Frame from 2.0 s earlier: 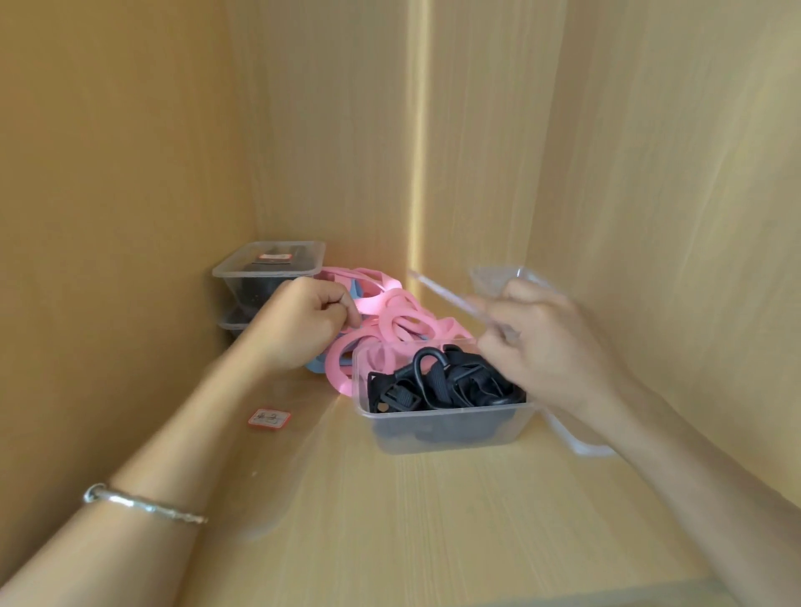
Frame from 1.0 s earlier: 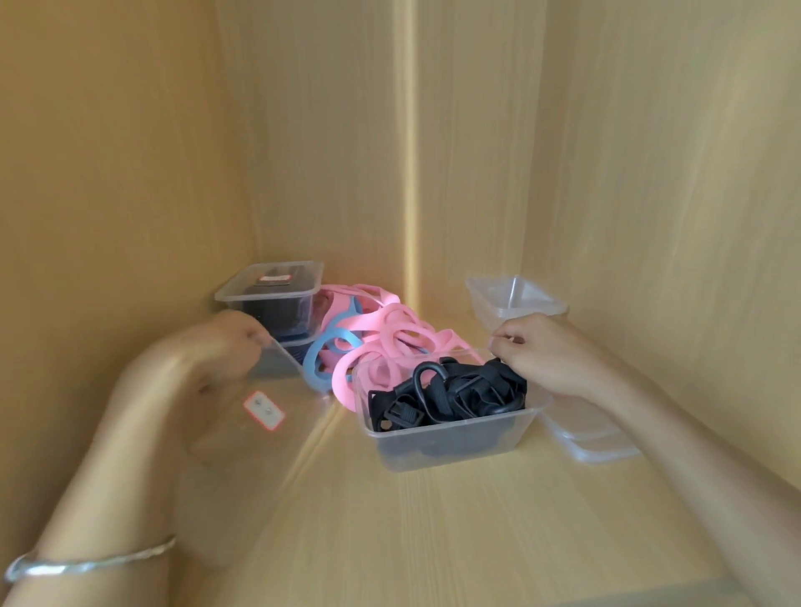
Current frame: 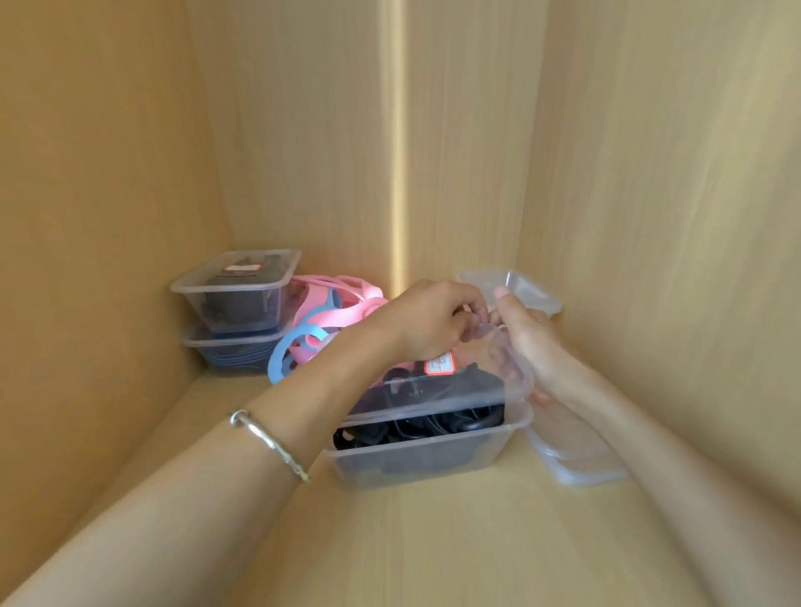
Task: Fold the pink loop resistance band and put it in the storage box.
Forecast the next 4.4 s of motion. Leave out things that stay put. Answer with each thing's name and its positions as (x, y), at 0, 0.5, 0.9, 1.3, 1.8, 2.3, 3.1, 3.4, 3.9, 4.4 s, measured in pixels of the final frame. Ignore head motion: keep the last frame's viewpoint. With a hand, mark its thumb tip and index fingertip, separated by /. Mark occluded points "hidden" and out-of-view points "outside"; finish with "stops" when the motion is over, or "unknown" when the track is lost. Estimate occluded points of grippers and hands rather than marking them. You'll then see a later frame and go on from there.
clear plastic lid with red-edged label: (432, 379) (439, 392) (442, 403) (440, 407) (425, 412) (418, 414) (416, 412) (421, 410) (407, 432) (238, 415)
clear box of black straps: (425, 438) (423, 444) (430, 449) (424, 455) (428, 452) (426, 455) (411, 459) (406, 455) (405, 478) (232, 474)
left hand: (464, 311)/(481, 324) (468, 342)/(446, 365) (472, 393)/(449, 349) (475, 388)/(458, 370) (456, 467)/(453, 362) (460, 482)/(443, 370) (448, 417)/(416, 353) (423, 395)/(422, 353) (439, 490)/(416, 377) (286, 449)/(238, 404)
right hand: (488, 283)/(465, 339) (465, 342)/(467, 376) (460, 350)/(453, 370) (456, 350)/(447, 367) (447, 360)/(432, 377) (441, 359)/(455, 395) (427, 385)/(394, 372) (431, 383)/(404, 390) (427, 400)/(378, 389) (288, 366)/(312, 405)

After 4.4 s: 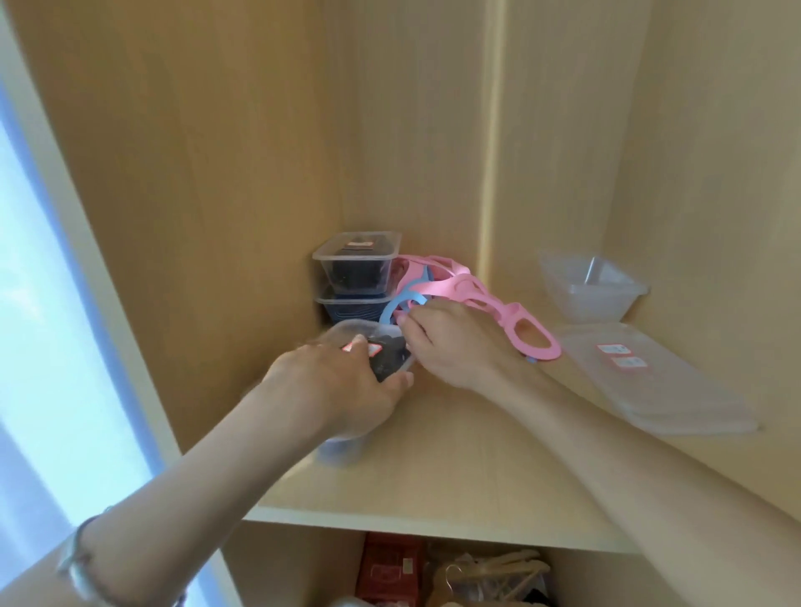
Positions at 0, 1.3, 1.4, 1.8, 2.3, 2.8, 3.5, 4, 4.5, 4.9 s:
clear plastic lid with red-edged label: (363, 350) (310, 324) stops
clear box of black straps: (357, 394) (308, 334) stops
empty clear storage box: (591, 287) (581, 281) (580, 282) (578, 264) (520, 344) (494, 387) (506, 369) stops
bunch of pink and blue resistance bands: (451, 288) (459, 297) (456, 297) (463, 311) (469, 307) (469, 307) (465, 317) (472, 306) (478, 255) (482, 256)
left hand: (409, 370)/(365, 340) (508, 319)/(499, 308) (509, 320)/(496, 322) (510, 303)/(495, 302) (510, 226)/(499, 232) (486, 347)/(499, 343) (495, 282)/(479, 287) (477, 277)/(466, 277) (478, 238)/(451, 192) (469, 240)/(447, 197)
right hand: (406, 313)/(423, 345) (599, 282)/(590, 293) (604, 283)/(592, 291) (603, 266)/(603, 257) (596, 258)/(576, 293) (574, 315)/(548, 339) (492, 309)/(512, 320) (511, 296)/(518, 302) (526, 189)/(514, 187) (538, 179)/(535, 176)

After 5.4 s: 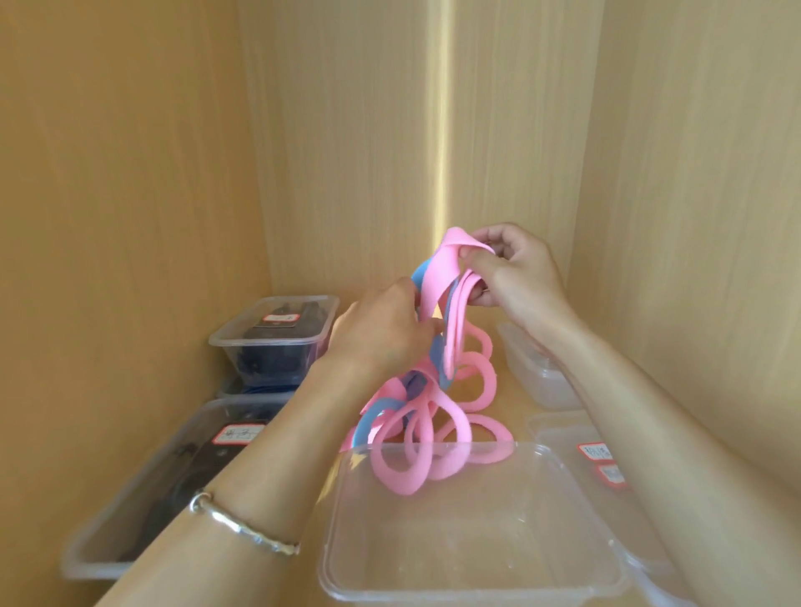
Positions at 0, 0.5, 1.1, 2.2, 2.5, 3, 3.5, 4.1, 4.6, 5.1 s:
bunch of pink and blue resistance bands: (432, 369) (431, 411) stops
pink loop resistance band: (441, 263) (415, 294) (432, 225) (456, 291) (449, 297) (450, 293) (451, 296) (446, 299) (450, 301) (461, 292)
left hand: (438, 315)/(419, 312) (382, 276)/(390, 281) (426, 219)/(448, 199) (506, 326)/(493, 332) (473, 330)/(469, 343) (462, 319)/(476, 327) (455, 317)/(458, 331) (477, 320)/(484, 331) (472, 308)/(466, 329) (472, 323)/(486, 305)
right hand: (466, 249)/(463, 242) (424, 307)/(434, 278) (404, 290)/(406, 266) (437, 249)/(442, 262) (430, 261)/(429, 261) (424, 243)/(436, 243) (424, 247)/(432, 252) (412, 286)/(424, 261) (421, 253)/(434, 252) (462, 218)/(469, 223)

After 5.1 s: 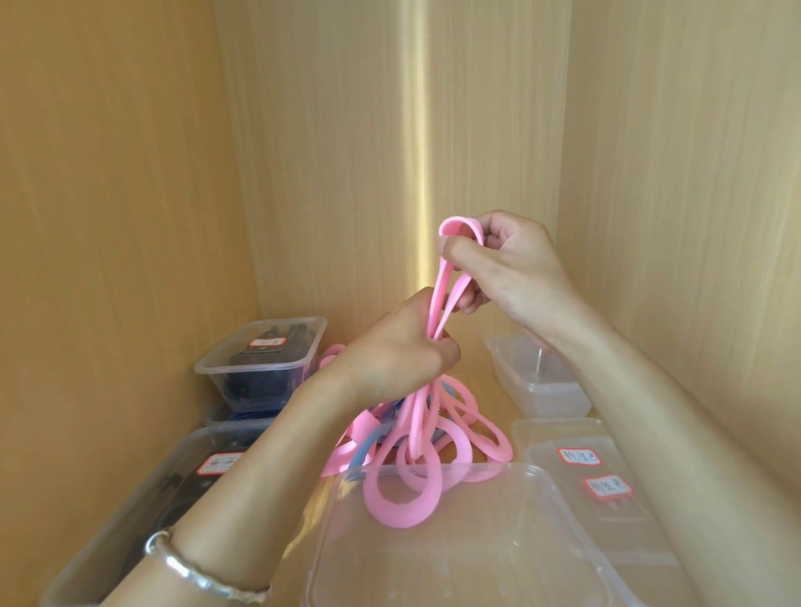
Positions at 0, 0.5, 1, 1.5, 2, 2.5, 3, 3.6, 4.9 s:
pink loop resistance band: (441, 313) (473, 268) (448, 239) (371, 354) (348, 382) (349, 387) (379, 401) (377, 410) (385, 401)
pink loop resistance band: hidden (322, 440) (322, 440) (322, 440) (319, 446) (356, 352) (457, 280) (416, 382) (409, 386)
left hand: (453, 342)/(464, 325) (434, 350)/(442, 312) (337, 237)/(341, 252) (287, 272)/(280, 223) (275, 278)/(270, 230) (293, 273)/(286, 218) (339, 274)/(348, 218) (390, 277)/(415, 221) (406, 206)/(431, 197)
right hand: (438, 241)/(446, 245) (467, 203)/(476, 231) (455, 249)/(446, 281) (404, 339)/(401, 354) (366, 443)/(348, 449) (405, 267)/(395, 285) (568, 118)/(547, 110) (421, 244)/(404, 250) (415, 238)/(402, 239)

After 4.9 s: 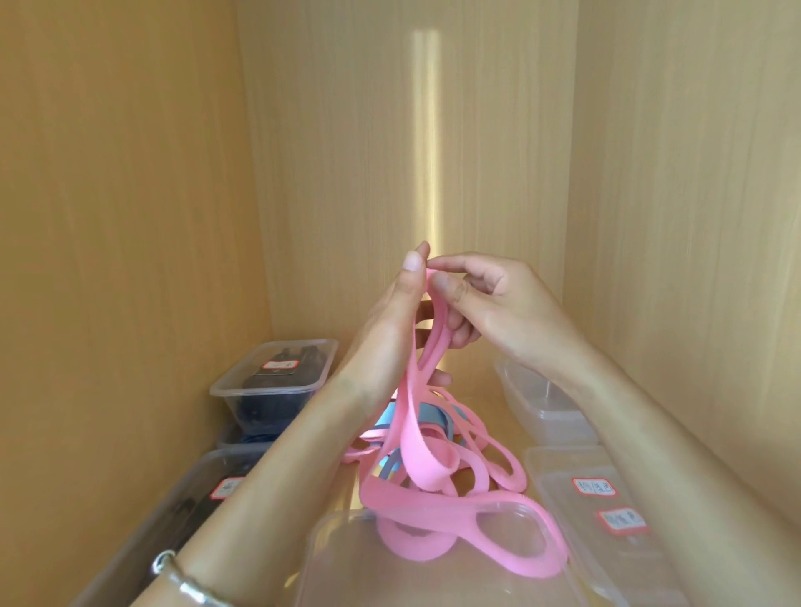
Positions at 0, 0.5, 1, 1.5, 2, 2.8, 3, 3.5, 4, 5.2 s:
pink loop resistance band: (398, 432) (401, 426) (436, 348) (326, 247) (349, 272) (345, 253) (336, 233) (364, 232) (336, 255) (416, 370)
pink loop resistance band: (423, 419) (423, 426) (445, 340) (344, 240) (358, 273) (351, 256) (345, 240) (370, 231) (340, 265) (428, 370)
left hand: (421, 245)/(444, 233) (483, 312)/(432, 252) (457, 359)/(462, 348) (337, 222)/(355, 229) (369, 260)/(369, 276) (343, 252)/(356, 278) (339, 229)/(358, 236) (387, 218)/(383, 273) (307, 218)/(339, 264) (427, 247)/(433, 258)
right hand: (427, 272)/(416, 272) (433, 301)/(430, 299) (520, 192)/(528, 195) (491, 203)/(483, 214) (483, 230)/(488, 256) (544, 188)/(539, 223) (532, 204)/(529, 238) (534, 199)/(532, 231) (453, 341)/(460, 345) (404, 355)/(409, 348)

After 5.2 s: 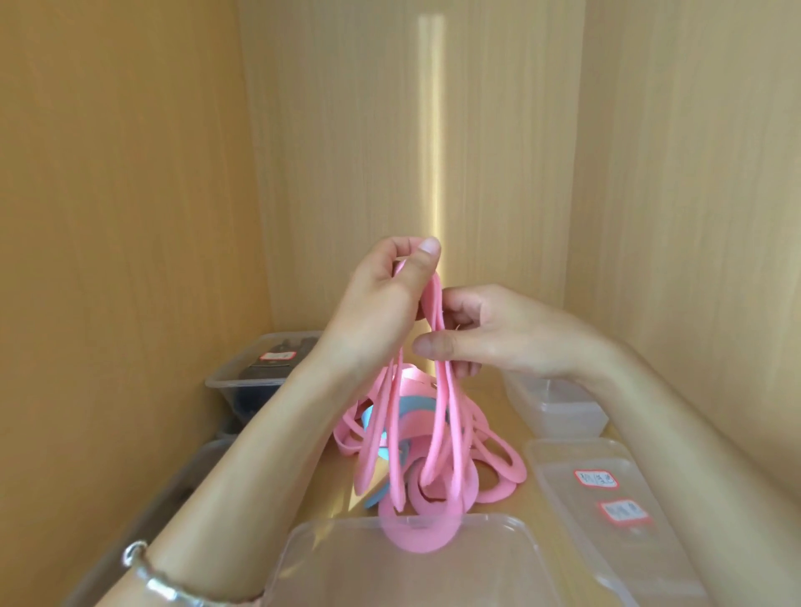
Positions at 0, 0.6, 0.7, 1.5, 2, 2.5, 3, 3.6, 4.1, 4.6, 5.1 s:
pink loop resistance band: (419, 363) (425, 383) (421, 382) (442, 348) (447, 348) (415, 325) (418, 330) (457, 384) (438, 363) (460, 336) (485, 262)
pink loop resistance band: (432, 363) (432, 383) (429, 382) (449, 349) (455, 348) (421, 332) (425, 334) (463, 384) (444, 363) (473, 342) (495, 269)
pink loop resistance band: hidden hidden hidden hidden hidden (482, 428) (482, 422) (482, 258) (470, 326) (530, 394) (520, 332)
left hand: (432, 238)/(437, 250) (441, 243)/(463, 245) (437, 246)/(462, 248) (430, 237)/(419, 248) (484, 316)/(461, 294) (427, 272)/(404, 269) (430, 276)/(407, 269) (471, 339)/(484, 345) (451, 314)/(445, 323) (438, 330)/(447, 325) (408, 306)/(410, 319)
right hand: (407, 348)/(412, 341) (403, 342)/(408, 337) (404, 344)/(409, 345) (438, 294)/(431, 296) (438, 283)/(428, 269) (440, 346)/(446, 363) (473, 423)/(481, 430) (506, 228)/(487, 241) (489, 244)/(476, 267) (424, 340)/(420, 309) (485, 245)/(484, 243)

